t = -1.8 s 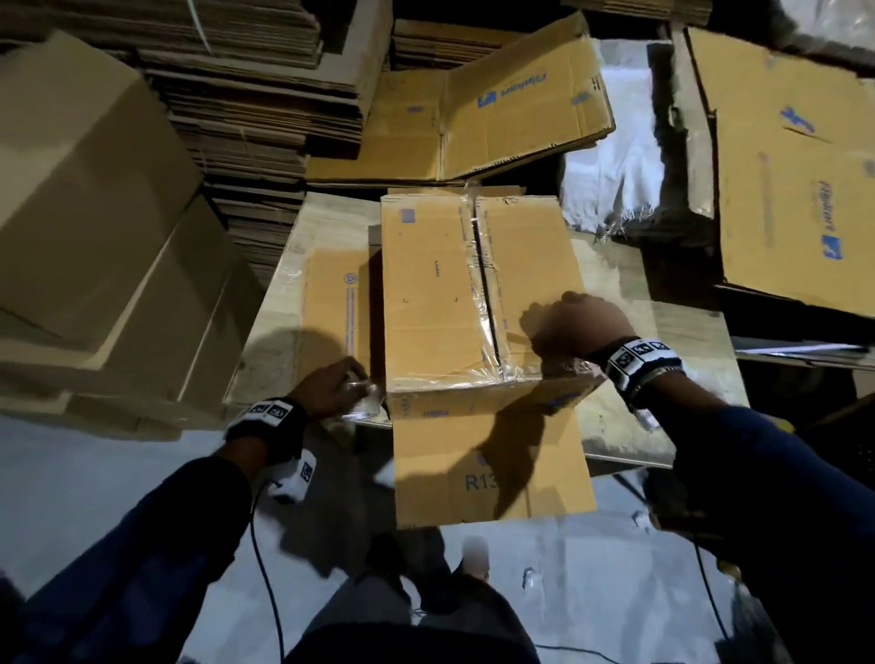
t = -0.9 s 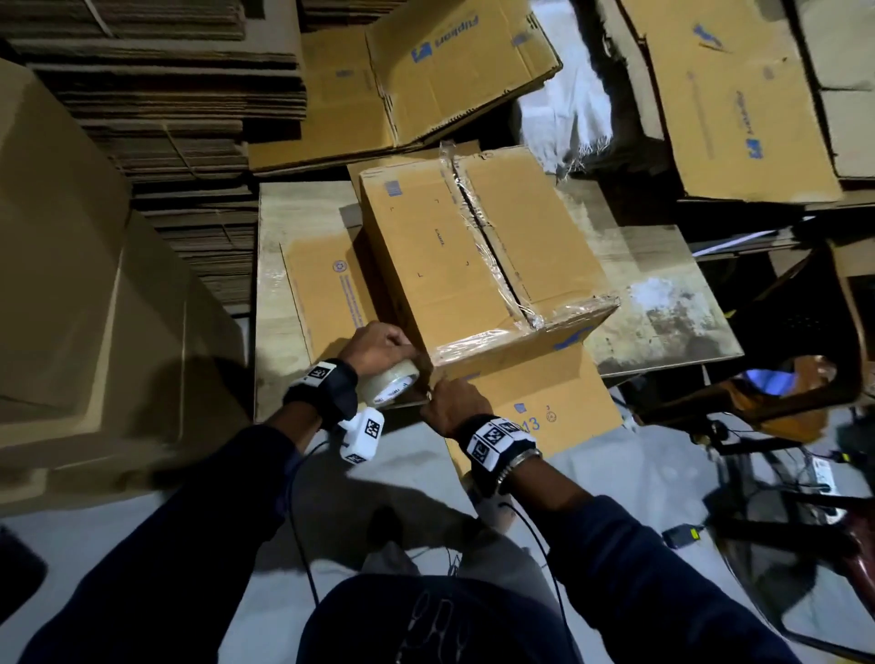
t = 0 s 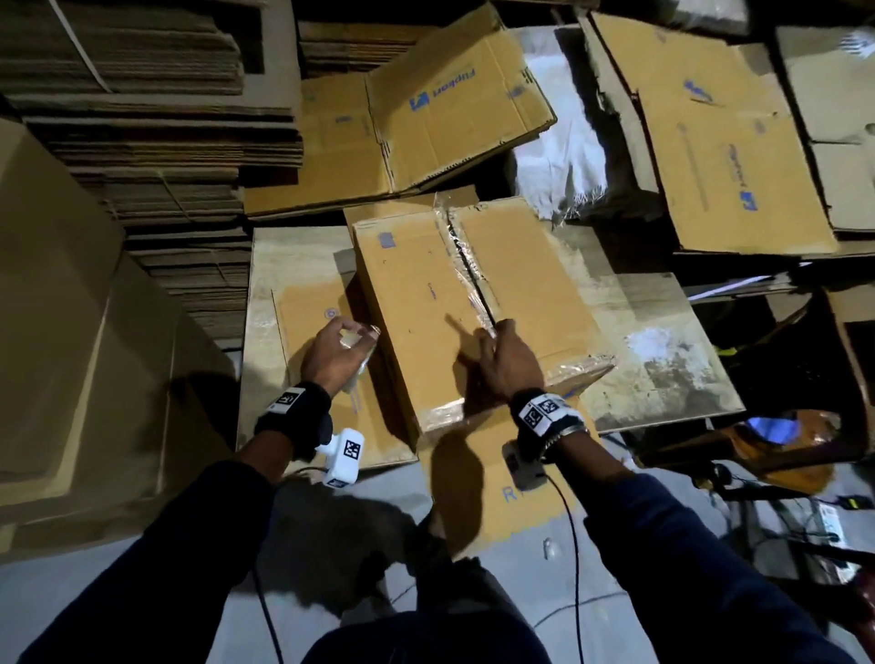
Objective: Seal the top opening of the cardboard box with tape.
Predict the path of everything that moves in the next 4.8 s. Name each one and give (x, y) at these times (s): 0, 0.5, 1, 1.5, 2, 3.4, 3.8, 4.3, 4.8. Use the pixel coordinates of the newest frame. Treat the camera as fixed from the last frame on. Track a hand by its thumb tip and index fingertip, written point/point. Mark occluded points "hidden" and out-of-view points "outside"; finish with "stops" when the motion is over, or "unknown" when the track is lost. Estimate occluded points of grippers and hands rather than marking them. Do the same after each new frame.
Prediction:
roll of clear tape: (357, 349) (396, 257) (413, 207) (325, 210) (337, 233) (342, 244) (340, 243) (333, 245) (309, 248)
small utility knife: (497, 342) (541, 292) (541, 292) (541, 292) (541, 292) (541, 292) (536, 289) (370, 202) (355, 208)
left hand: (375, 332)/(363, 333) (413, 256)/(411, 242) (432, 216)/(423, 196) (350, 203)/(310, 218) (357, 212)/(336, 236) (355, 221)/(336, 247) (356, 220)/(331, 247) (344, 236)/(338, 244) (330, 234)/(320, 236)
right hand: (482, 335)/(497, 337) (478, 250)/(478, 252) (428, 201)/(431, 207) (531, 175)/(538, 187) (528, 203)/(527, 210) (510, 186)/(523, 194) (528, 305)/(550, 292) (360, 214)/(375, 213) (353, 228)/(365, 219)

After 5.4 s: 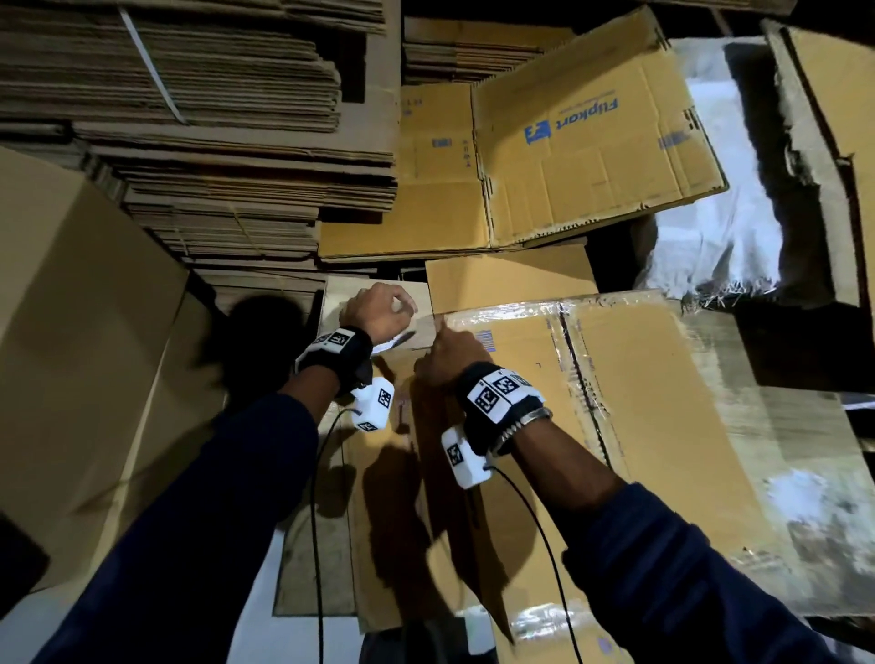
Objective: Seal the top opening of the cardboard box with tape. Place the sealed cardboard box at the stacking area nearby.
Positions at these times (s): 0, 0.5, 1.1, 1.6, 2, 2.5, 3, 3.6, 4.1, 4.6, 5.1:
brown cardboard box: (581, 459) (581, 459) (581, 459) (581, 459) (581, 459) (591, 460) (574, 448) (870, 331) (674, 429) (704, 445) (798, 399)
roll of clear tape: (394, 326) (382, 327) (562, 306) (866, 467) (761, 498) hidden hidden hidden hidden hidden hidden
small utility knife: (459, 298) (460, 293) (640, 310) outside (844, 542) hidden hidden hidden hidden hidden hidden
left hand: (409, 309)/(412, 315) (395, 318)/(390, 324) (592, 295)/(579, 303) outside (781, 558)/(816, 530) (730, 426)/(699, 381) (559, 383)/(437, 362) (519, 318)/(483, 228) (567, 435)/(487, 376) (776, 506)/(551, 369) (711, 596)/(517, 513)
right hand: (422, 361)/(437, 355) (440, 309)/(477, 300) (629, 317)/(624, 323) (872, 526)/(863, 518) (842, 556)/(837, 554) (748, 405)/(739, 410) (683, 363)/(709, 365) outside outside outside outside

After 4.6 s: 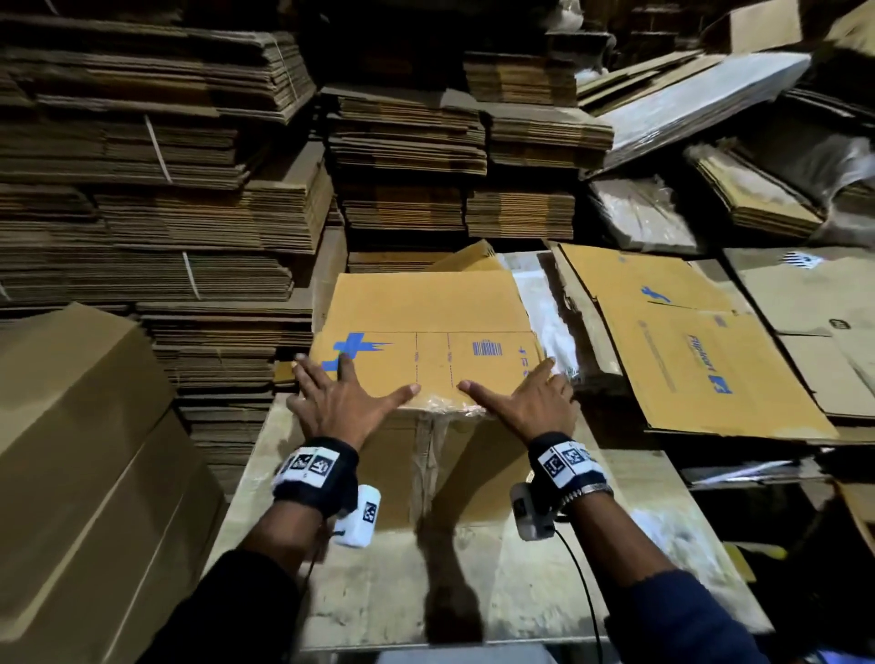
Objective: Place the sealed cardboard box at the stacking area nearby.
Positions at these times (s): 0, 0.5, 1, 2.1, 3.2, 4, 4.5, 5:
brown cardboard box: (431, 397) (426, 344) (432, 499) (395, 534) (428, 485) (430, 484) (425, 485) (434, 483)
left hand: (416, 384)/(335, 350) (358, 391)/(300, 386) (382, 579)/(310, 542) (271, 604)/(253, 560) (359, 521)/(315, 481) (276, 457)/(228, 434) (271, 461)/(245, 435) (355, 466)/(355, 454)
right hand: (465, 379)/(550, 366) (511, 389)/(532, 376) (531, 573)/(547, 538) (420, 592)/(439, 577) (523, 480)/(526, 458) (484, 343)/(470, 365) (484, 335)/(471, 349) (523, 436)/(531, 430)

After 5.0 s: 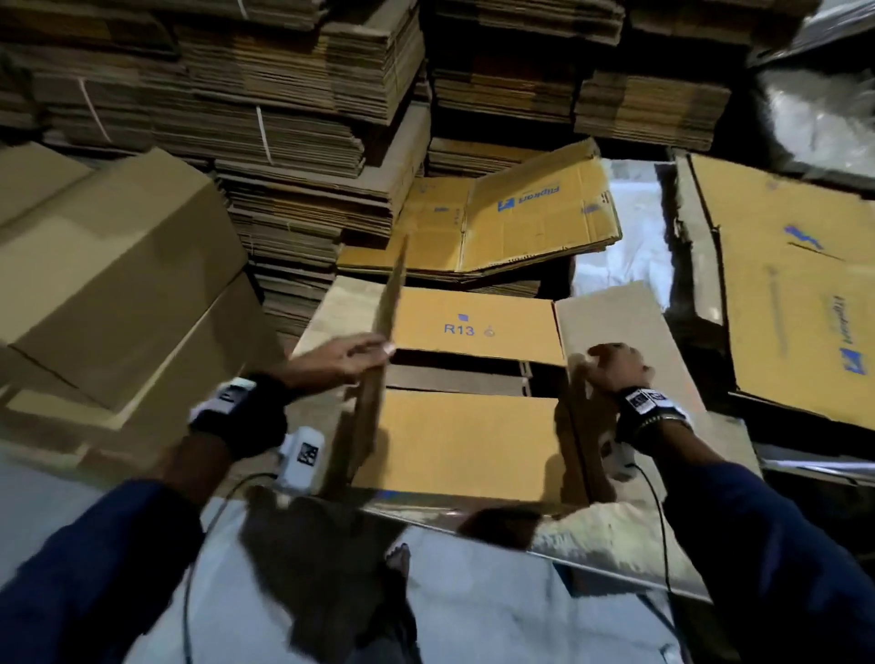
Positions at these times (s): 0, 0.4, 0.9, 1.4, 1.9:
brown cardboard box: (472, 390) (479, 406) (458, 403) (221, 234) outside
left hand: (388, 352)/(392, 342) (408, 452)/(391, 404) (398, 451)/(356, 431) (125, 252)/(110, 235) outside
right hand: (579, 365)/(590, 361) (699, 366)/(703, 400) (507, 462)/(549, 477) (265, 288)/(342, 283) outside

